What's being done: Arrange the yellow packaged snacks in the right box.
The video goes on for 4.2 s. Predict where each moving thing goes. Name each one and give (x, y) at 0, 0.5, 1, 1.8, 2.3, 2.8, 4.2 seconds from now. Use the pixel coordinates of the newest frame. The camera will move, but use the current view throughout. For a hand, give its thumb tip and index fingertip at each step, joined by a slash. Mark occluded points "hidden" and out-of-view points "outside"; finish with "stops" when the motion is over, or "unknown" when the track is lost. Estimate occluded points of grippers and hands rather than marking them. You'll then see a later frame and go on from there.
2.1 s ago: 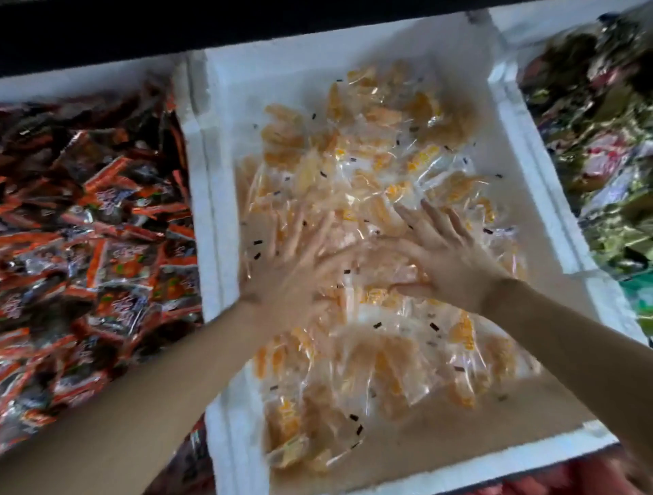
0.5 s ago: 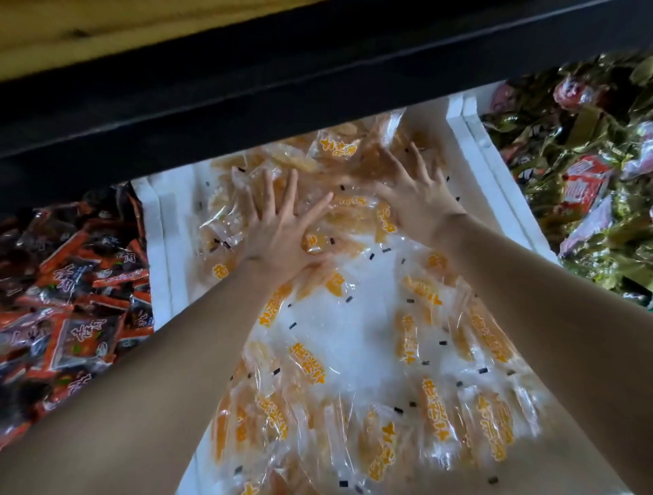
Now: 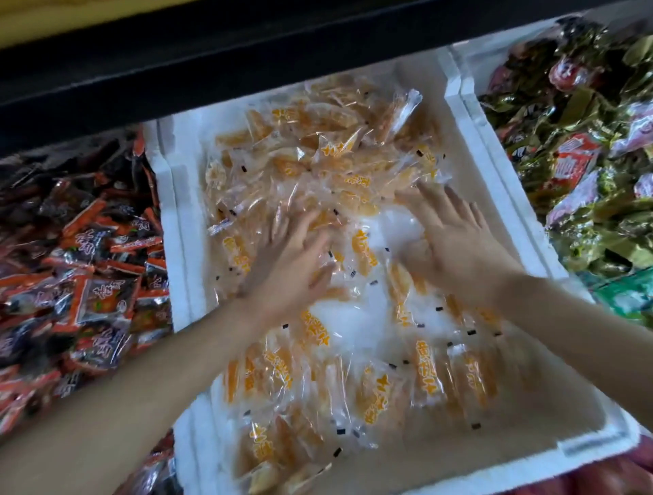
left hand: (338, 271)/(338, 236) (400, 339)/(419, 279) (356, 221)/(362, 188) (319, 391)/(323, 340) (319, 356)/(326, 287) (333, 341)/(331, 267) (368, 399)/(358, 359)
right hand: (396, 259)/(400, 190) (412, 323)/(421, 259) (378, 220)/(385, 169) (367, 405)/(345, 345) (372, 351)/(340, 306) (355, 339)/(335, 276) (407, 419)/(406, 357)

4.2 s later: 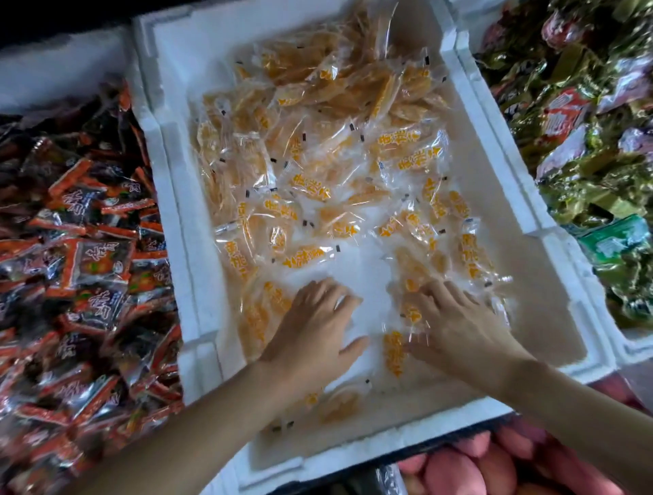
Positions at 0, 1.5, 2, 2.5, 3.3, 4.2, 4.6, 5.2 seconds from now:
yellow snack packet in clear wrapper: hidden (242, 329) (238, 335) (245, 332) (256, 328) stops
left hand: (369, 346)/(357, 313) (245, 327)/(219, 308) (237, 333)/(212, 317) (243, 325)/(217, 310) (348, 357)/(335, 335) (350, 383)/(346, 321) (343, 377)/(342, 322) (366, 377)/(383, 339)
right hand: (404, 365)/(403, 309) (284, 377)/(284, 333) (284, 364)/(276, 328) (293, 327)/(293, 330) (361, 359)/(361, 321) (368, 342)/(349, 310) (381, 335)/(361, 300) (398, 329)/(391, 291)

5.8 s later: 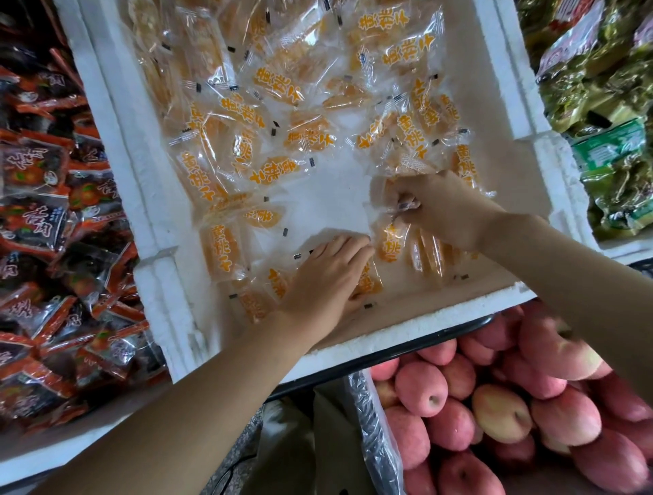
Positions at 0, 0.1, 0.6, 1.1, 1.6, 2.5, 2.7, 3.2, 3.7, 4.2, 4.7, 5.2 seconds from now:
yellow snack packet in clear wrapper: hidden hidden hidden hidden hidden hidden hidden hidden (220, 256) (87, 228) (94, 244) (107, 240)
yellow snack packet in clear wrapper: (393, 238) (390, 254) (388, 270) stops
left hand: (330, 289)/(363, 255) (333, 295)/(360, 258) (371, 279)/(385, 247) (389, 281)/(385, 248) (418, 225)/(408, 213) (302, 216)/(296, 189) (302, 211)/(294, 162) (239, 184)/(239, 170) (220, 203)/(241, 217) (137, 228)/(108, 206) (139, 237)/(111, 222) (153, 236)/(124, 216)
right hand: (397, 218)/(384, 209) (389, 231)/(377, 222) (401, 236)/(391, 205) (430, 231)/(428, 218) (459, 206)/(445, 175) (321, 197)/(313, 179) (315, 191)/(297, 142) (291, 217)/(282, 172) (206, 215)/(202, 166) (254, 224)/(245, 187) (206, 257)/(232, 210) (267, 206)/(275, 190)

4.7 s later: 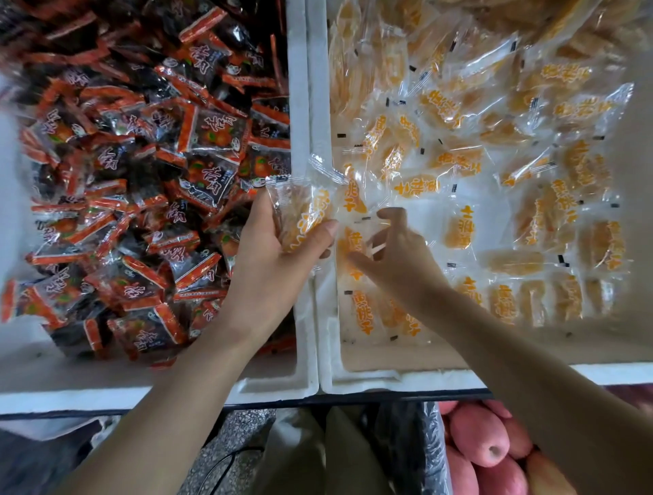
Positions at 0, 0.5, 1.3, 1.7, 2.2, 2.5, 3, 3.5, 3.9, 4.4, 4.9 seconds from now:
yellow snack packet in clear wrapper: (304, 216) (312, 215) (338, 212) (357, 214) (378, 219) (401, 216) (459, 231) (505, 270) (466, 235) (471, 239) (471, 239)
left hand: (334, 220)/(317, 200) (346, 222)/(323, 197) (369, 217)/(350, 194) (389, 221)/(367, 200) (404, 226)/(384, 210) (427, 222)/(410, 204) (479, 238)/(452, 230) (498, 286)/(490, 248) (432, 267)/(441, 252) (428, 269)/(458, 260) (411, 284)/(449, 275)
right hand: (342, 249)/(371, 212) (406, 217)/(410, 204) (404, 241)/(421, 197) (382, 278)/(379, 233) (408, 254)/(404, 215) (444, 232)/(463, 192) (477, 227)/(473, 213) (503, 246)/(519, 237) (457, 219)/(475, 192) (504, 272)/(500, 233) (512, 270)/(522, 226)

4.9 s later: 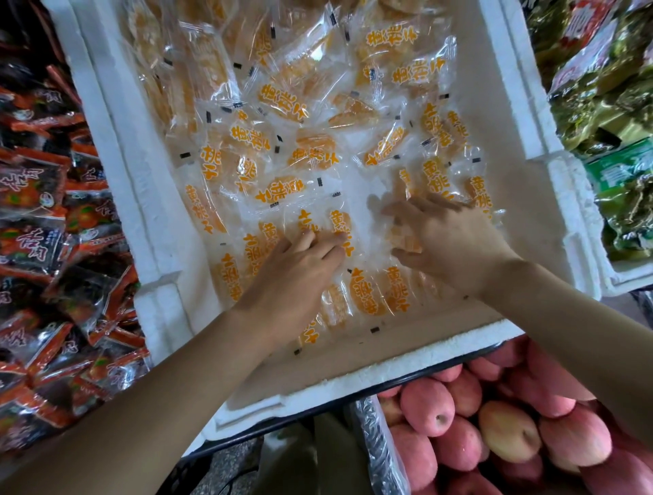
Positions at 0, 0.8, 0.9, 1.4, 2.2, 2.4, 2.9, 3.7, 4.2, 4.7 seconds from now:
yellow snack packet in clear wrapper: (385, 145) (385, 145) (385, 145) (385, 145) (385, 145) (385, 145) (385, 145) (386, 103) (403, 276) hidden
yellow snack packet in clear wrapper: (436, 124) (436, 124) (436, 124) (436, 124) (436, 124) (436, 124) (436, 124) (427, 93) (440, 260) hidden
left hand: (303, 291)/(334, 273) (333, 240)/(337, 228) (349, 213)/(345, 200) (389, 175)/(380, 167) (491, 229)/(482, 198) (453, 272)/(450, 208) (446, 257)/(447, 211) (386, 103)/(379, 85) (422, 279)/(423, 238) (400, 242)/(403, 211)
right hand: (394, 251)/(391, 204) (411, 200)/(421, 163) (428, 206)/(441, 163) (439, 201)/(435, 168) (493, 234)/(495, 201) (499, 236)/(496, 205) (480, 240)/(477, 226) (425, 104)/(454, 63) (435, 272)/(427, 220) (414, 226)/(420, 175)

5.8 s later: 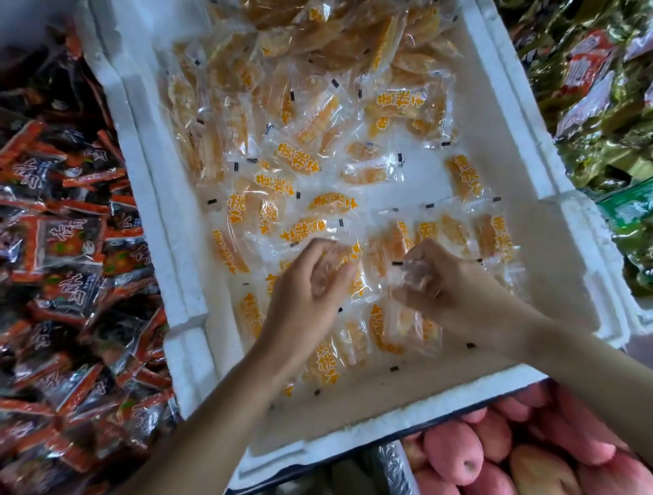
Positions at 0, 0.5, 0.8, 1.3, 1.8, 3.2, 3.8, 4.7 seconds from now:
yellow snack packet in clear wrapper: (304, 230) (304, 230) (304, 230) (304, 230) (304, 230) hidden (316, 362) (326, 362)
yellow snack packet in clear wrapper: (365, 173) (365, 173) (365, 173) (365, 173) (365, 173) (370, 151) (349, 349) (353, 346)
left hand: (357, 265)/(354, 261) (373, 309)/(375, 302) (377, 336)/(362, 315) (372, 335)/(365, 315) (354, 330)/(350, 304) (316, 196)/(311, 180) (326, 346)/(325, 315) (279, 220)/(281, 170)
right hand: (391, 291)/(403, 273) (401, 308)/(394, 286) (408, 284)/(393, 275) (384, 311)/(383, 307) (381, 316)/(373, 311) (377, 159)/(378, 133) (331, 318)/(325, 298) (320, 212)/(313, 168)

